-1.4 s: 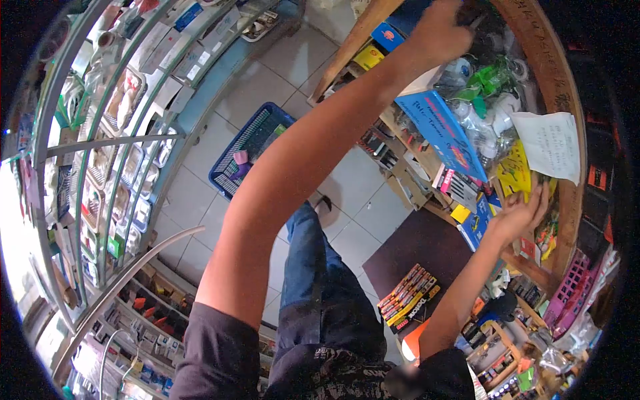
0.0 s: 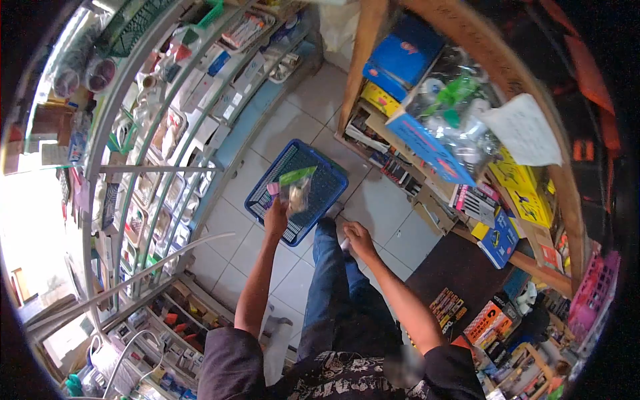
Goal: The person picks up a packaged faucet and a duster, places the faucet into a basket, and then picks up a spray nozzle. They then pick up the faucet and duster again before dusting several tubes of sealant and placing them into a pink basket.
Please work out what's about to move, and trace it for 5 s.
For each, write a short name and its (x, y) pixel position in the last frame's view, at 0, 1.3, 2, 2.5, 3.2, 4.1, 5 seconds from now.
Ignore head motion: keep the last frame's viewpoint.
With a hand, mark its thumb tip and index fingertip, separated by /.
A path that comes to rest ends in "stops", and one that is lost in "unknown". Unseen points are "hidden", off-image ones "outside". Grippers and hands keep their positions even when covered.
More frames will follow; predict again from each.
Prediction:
white faucet in clear bag with green header: (297, 191) (459, 285) (434, 334) (402, 304) (380, 312) (344, 313) (410, 244)
black feather duster with pink handle: hidden hidden hidden (561, 289) (438, 296) (387, 307) (379, 314)
left hand: (286, 203)/(284, 202) (421, 301)/(451, 291) (396, 339)/(443, 320) (335, 308)/(393, 278) (359, 284)/(394, 290) (321, 293)/(336, 286) (336, 254)/(376, 247)
right hand: (345, 228)/(343, 225) (412, 351)/(413, 337) unknown

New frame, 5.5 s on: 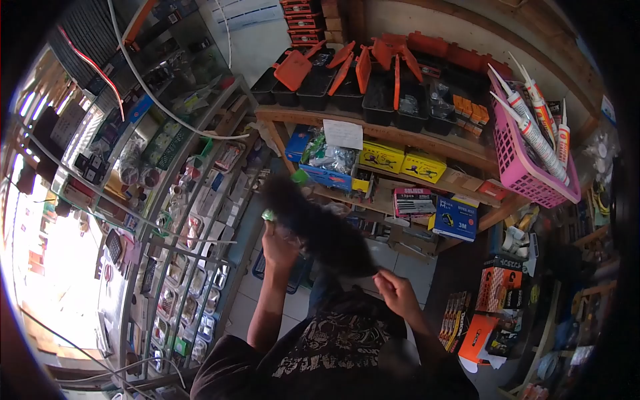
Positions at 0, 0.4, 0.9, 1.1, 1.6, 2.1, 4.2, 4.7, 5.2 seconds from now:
white faucet in clear bag with green header: (286, 226) (290, 230) (286, 218) (293, 218) (315, 239) (332, 205) (284, 216) (287, 207) (295, 210)
black feather duster with pink handle: (324, 233) (321, 226) (319, 222) (326, 214) (330, 201) (307, 221) (251, 235) (266, 232) (276, 218)
left hand: (274, 220)/(287, 214) (274, 221)/(287, 216) (283, 223)/(302, 212) (279, 227)/(303, 218) (293, 228)/(314, 224) (289, 224)/(310, 218) (265, 242)/(273, 226) (281, 234)/(287, 228) (258, 237)/(274, 226)
right hand: (375, 282)/(374, 273) (373, 280)/(372, 275) (371, 278)/(369, 270) (371, 275)/(370, 264) (375, 258)/(368, 252) (361, 274)/(359, 269) (302, 277)/(303, 271) (309, 279)/(311, 285) (319, 271)/(319, 273)

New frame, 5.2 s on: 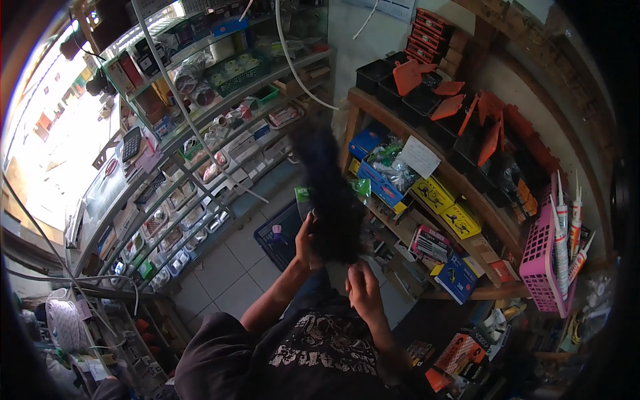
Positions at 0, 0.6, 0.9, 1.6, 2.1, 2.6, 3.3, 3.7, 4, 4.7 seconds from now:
white faucet in clear bag with green header: (358, 205) (307, 213) (304, 212) (315, 217) (343, 203) (360, 210) (344, 236) (352, 233) (390, 201) (421, 164)
black feather duster with pink handle: (332, 202) (336, 204) (333, 206) (346, 203) (315, 221) (343, 223) (515, 174) (513, 185) (513, 185) hidden
left hand: (309, 211)/(328, 208) (294, 201)/(318, 203) (290, 202)/(316, 202) (288, 193)/(315, 195) (315, 215)/(326, 207) (316, 207)/(337, 207) (322, 217)/(341, 220) (333, 215)/(348, 217) (370, 184)/(377, 184) (382, 161)/(379, 147)
right hand: (352, 271)/(348, 272) (366, 278)/(361, 279) (371, 279)/(365, 279) (378, 275)/(373, 275) (358, 282)/(357, 281) (390, 285)/(385, 284) (518, 205)/(512, 201) (442, 246)/(428, 240) (397, 224)/(402, 218) (434, 166)/(431, 166)

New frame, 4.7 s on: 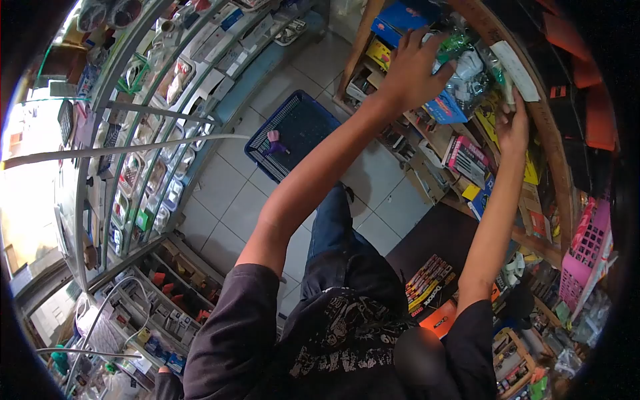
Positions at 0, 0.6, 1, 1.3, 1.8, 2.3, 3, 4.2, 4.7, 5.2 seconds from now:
white faucet in clear bag with green header: (495, 78) (492, 69) (490, 70) (486, 69) hidden hidden (465, 85) (486, 57) stops
left hand: (451, 66)/(443, 38) (436, 25)/(424, 21) (437, 23)/(424, 20) (428, 20)/(415, 15) (411, 22)/(403, 8) (409, 35)/(399, 19) (430, 107)/(452, 99) (455, 52)/(469, 42) (434, 50)/(441, 27) (287, 148)/(273, 139)
right hand: (515, 90)/(508, 86) (511, 78)/(508, 75) (509, 77)/(511, 78) (506, 74)/(520, 75) (500, 82)/(514, 85) (500, 101)/(511, 100) (503, 126)/(492, 113) (504, 75)/(509, 74) (505, 115)/(512, 116) (377, 206)/(381, 200)

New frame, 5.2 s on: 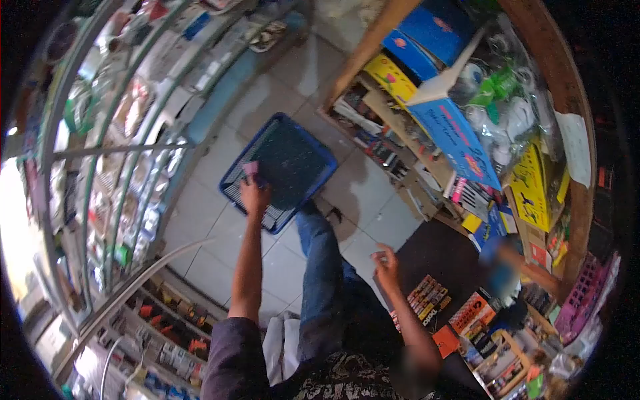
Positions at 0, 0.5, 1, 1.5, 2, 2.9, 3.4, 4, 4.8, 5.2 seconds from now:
black feather duster with pink handle: hidden hidden (610, 245) hidden (537, 297) (494, 273) (492, 245) (413, 255) (480, 224) (446, 246)
purple plastic faucet with pink knob: (253, 174) (257, 174) (357, 276) (477, 349) outside outside (514, 371) (548, 349) (463, 337) (464, 349)
left hand: (268, 184)/(251, 173) (266, 181)/(248, 174) (341, 255)/(358, 258) (464, 328)/(474, 284) (503, 372)/(520, 324) (537, 360)/(540, 291) (522, 262)/(536, 239) (461, 306)/(519, 228) (451, 320)/(455, 262) (436, 330)/(420, 293)
right hand: (375, 255)/(378, 246) (389, 255)/(389, 248) (511, 311)/(511, 307) (598, 290)/(597, 275) (459, 385)/(473, 368) (445, 378)/(455, 352) (445, 370)/(460, 346) (429, 357)/(440, 333) (450, 353)/(455, 323) (438, 357)/(441, 329)

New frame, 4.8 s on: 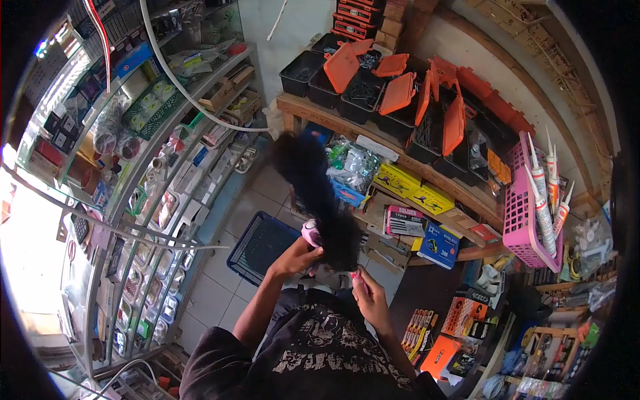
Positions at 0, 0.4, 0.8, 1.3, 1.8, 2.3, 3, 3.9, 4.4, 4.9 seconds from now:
black feather duster with pink handle: (323, 207) (315, 222) (294, 227) (283, 235) (285, 224) (288, 204) (292, 220) (468, 178) (472, 143) (470, 148)
purple plastic faucet with pink knob: (312, 235) (296, 223) (285, 237) (285, 208) (256, 222) (275, 223) (267, 206) (272, 218) (312, 228) (332, 208)
left hand: (323, 245)/(324, 227) (304, 239)/(301, 235) (276, 222)/(287, 227) (271, 213)/(285, 212) (276, 208)/(292, 206) (284, 211)/(310, 201) (245, 194)/(261, 185) (275, 216)/(274, 207) (306, 240)/(304, 216) (323, 219)/(328, 187)
right hand: (356, 281)/(356, 268) (353, 289)/(353, 277) (345, 292)/(343, 279) (337, 291)/(337, 278) (336, 286)/(336, 274) (333, 276)/(332, 264) (334, 287)/(328, 279) (442, 248)/(435, 237) (475, 184)/(464, 177) (346, 232)/(345, 221)

